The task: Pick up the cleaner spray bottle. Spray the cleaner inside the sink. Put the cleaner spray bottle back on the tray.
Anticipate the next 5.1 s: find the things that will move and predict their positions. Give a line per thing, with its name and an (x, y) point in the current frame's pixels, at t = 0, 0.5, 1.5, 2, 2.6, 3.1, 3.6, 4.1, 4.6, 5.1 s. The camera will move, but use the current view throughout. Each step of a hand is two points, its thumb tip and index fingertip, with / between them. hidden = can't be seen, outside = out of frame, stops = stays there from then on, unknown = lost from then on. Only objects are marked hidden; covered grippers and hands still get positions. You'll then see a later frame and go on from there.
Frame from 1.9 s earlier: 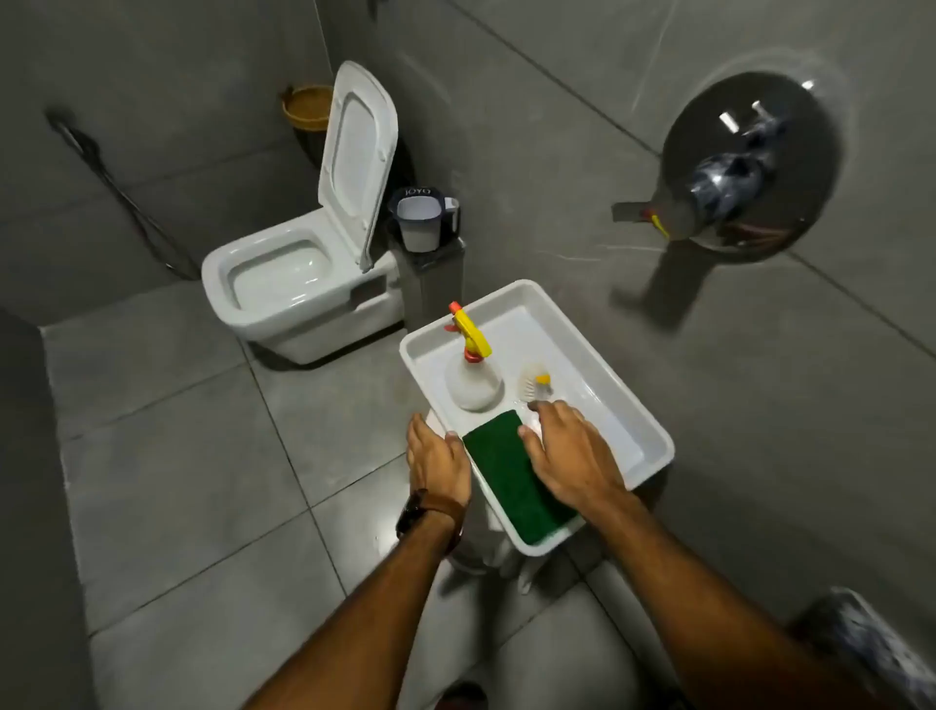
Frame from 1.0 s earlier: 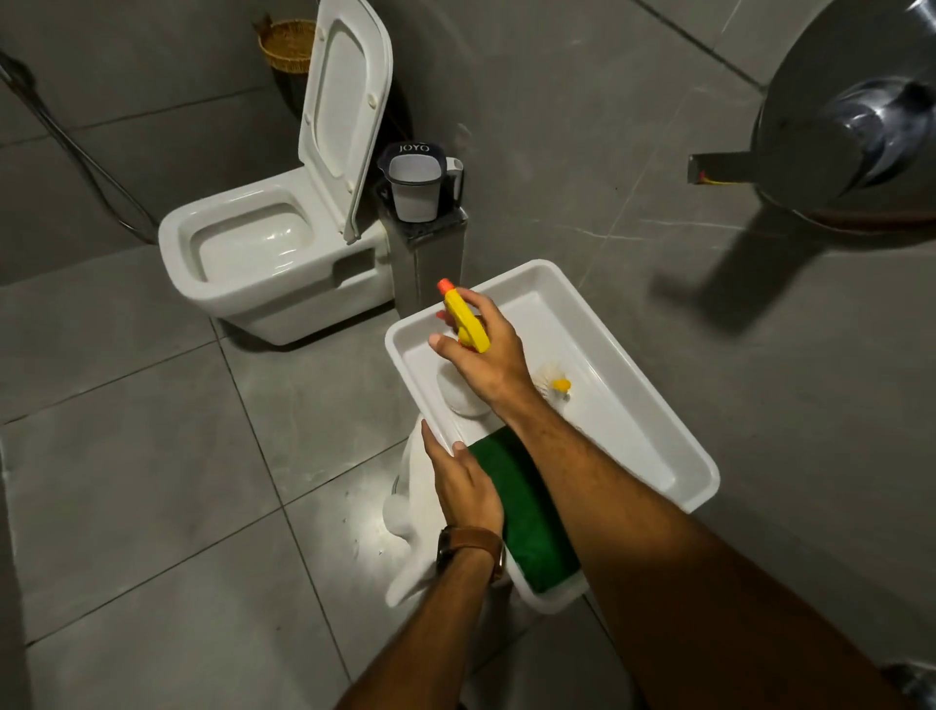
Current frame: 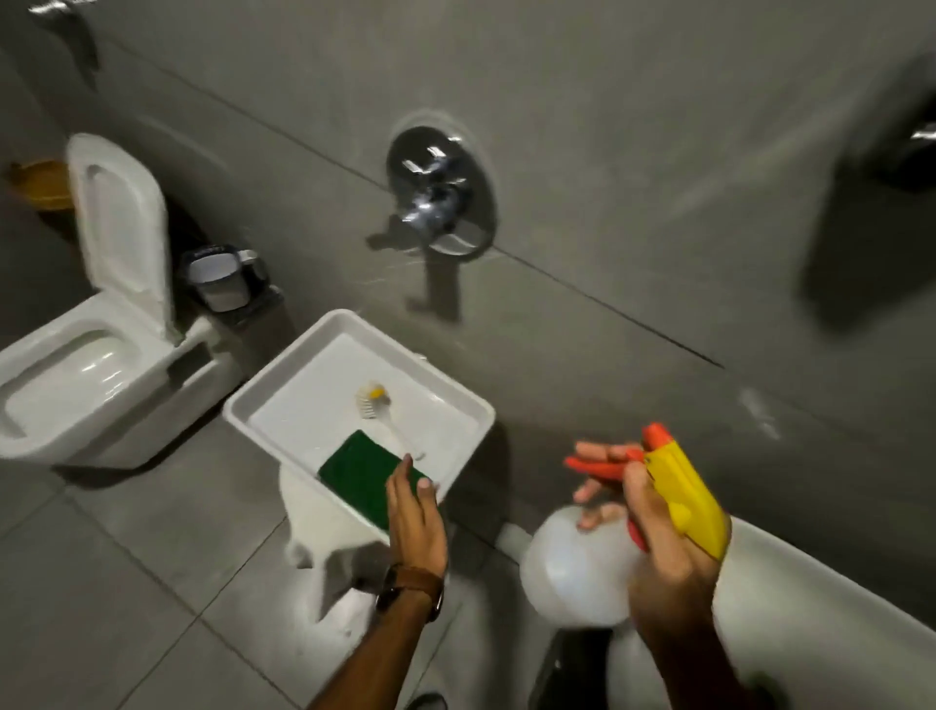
spray bottle with yellow trigger head: (614, 539) outside outside outside outside outside outside (562, 546) (314, 397) (311, 418)
left hand: (423, 480)/(409, 455) (661, 621)/(642, 582) (669, 631)/(656, 594) (672, 632)/(660, 597) (672, 631)/(659, 594) (671, 632)/(658, 595) (651, 639)/(649, 621) (374, 512)/(381, 503) (309, 469)/(277, 467) (307, 463)/(273, 460)
right hand: (630, 462)/(616, 428) outside outside outside outside outside outside (525, 508)/(530, 497) (272, 361)/(282, 348) (296, 430)/(291, 382)

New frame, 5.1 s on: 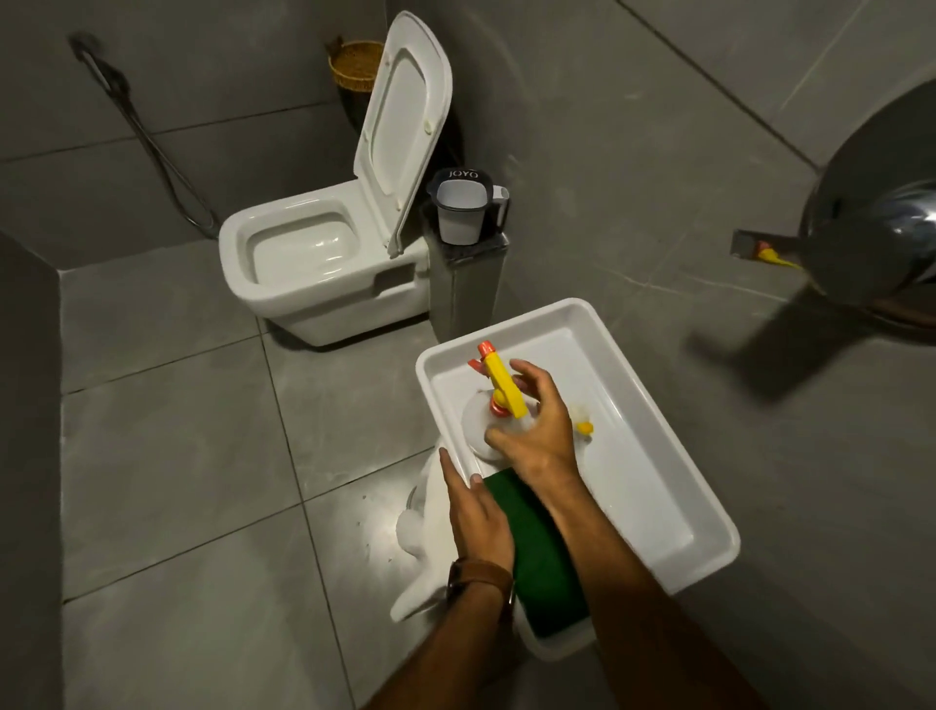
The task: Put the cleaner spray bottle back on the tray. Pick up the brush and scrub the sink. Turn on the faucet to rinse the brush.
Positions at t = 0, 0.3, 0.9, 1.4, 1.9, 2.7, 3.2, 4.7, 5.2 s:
white and yellow scrub brush: (582, 427) (576, 445) (701, 525) outside outside outside outside outside hidden
left hand: (475, 473)/(441, 446) (477, 473)/(443, 446) (568, 574)/(542, 522) outside outside outside outside unknown
right hand: (484, 431)/(506, 371) (576, 500)/(599, 494) (754, 629)/(730, 607) unknown

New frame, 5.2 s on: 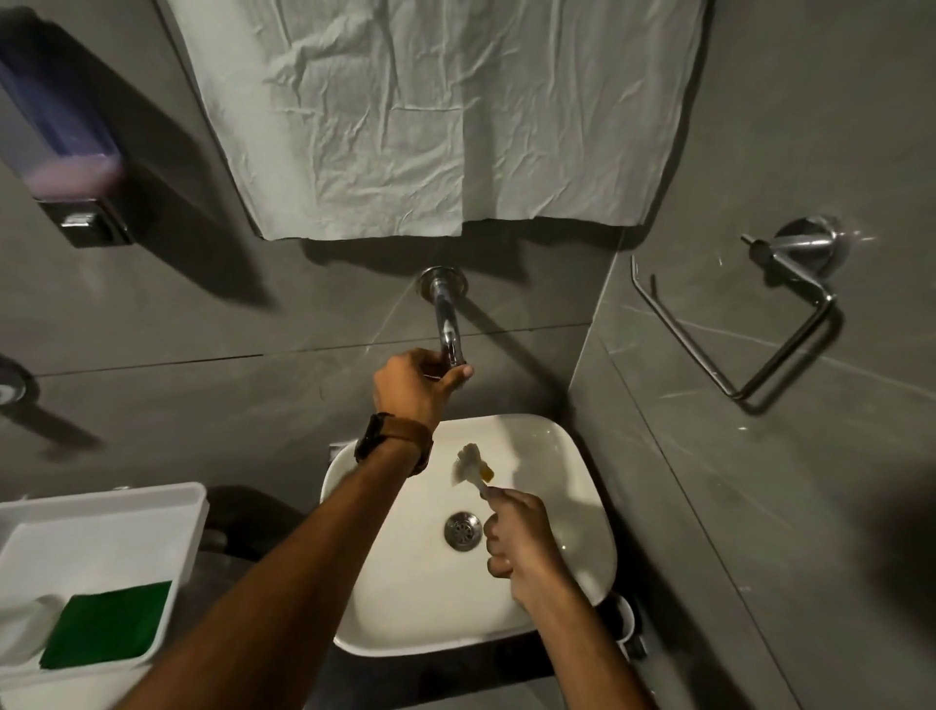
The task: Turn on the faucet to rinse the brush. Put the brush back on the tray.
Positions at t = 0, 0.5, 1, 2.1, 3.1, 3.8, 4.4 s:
white and yellow scrub brush: (475, 473) (470, 451) (463, 445) (462, 425) (461, 432) (454, 585) (254, 502)
left hand: (473, 367)/(452, 359) (439, 374)/(442, 365) (441, 370)/(444, 361) (431, 371)/(442, 363) (438, 369)/(446, 365) (418, 387)/(423, 389) (96, 529)/(113, 523)
right hand: (491, 501)/(482, 501) (490, 479)/(476, 476) (483, 476)/(473, 475) (482, 451)/(471, 451) (484, 454)/(474, 456) (474, 573)/(475, 592) (278, 505)/(290, 515)

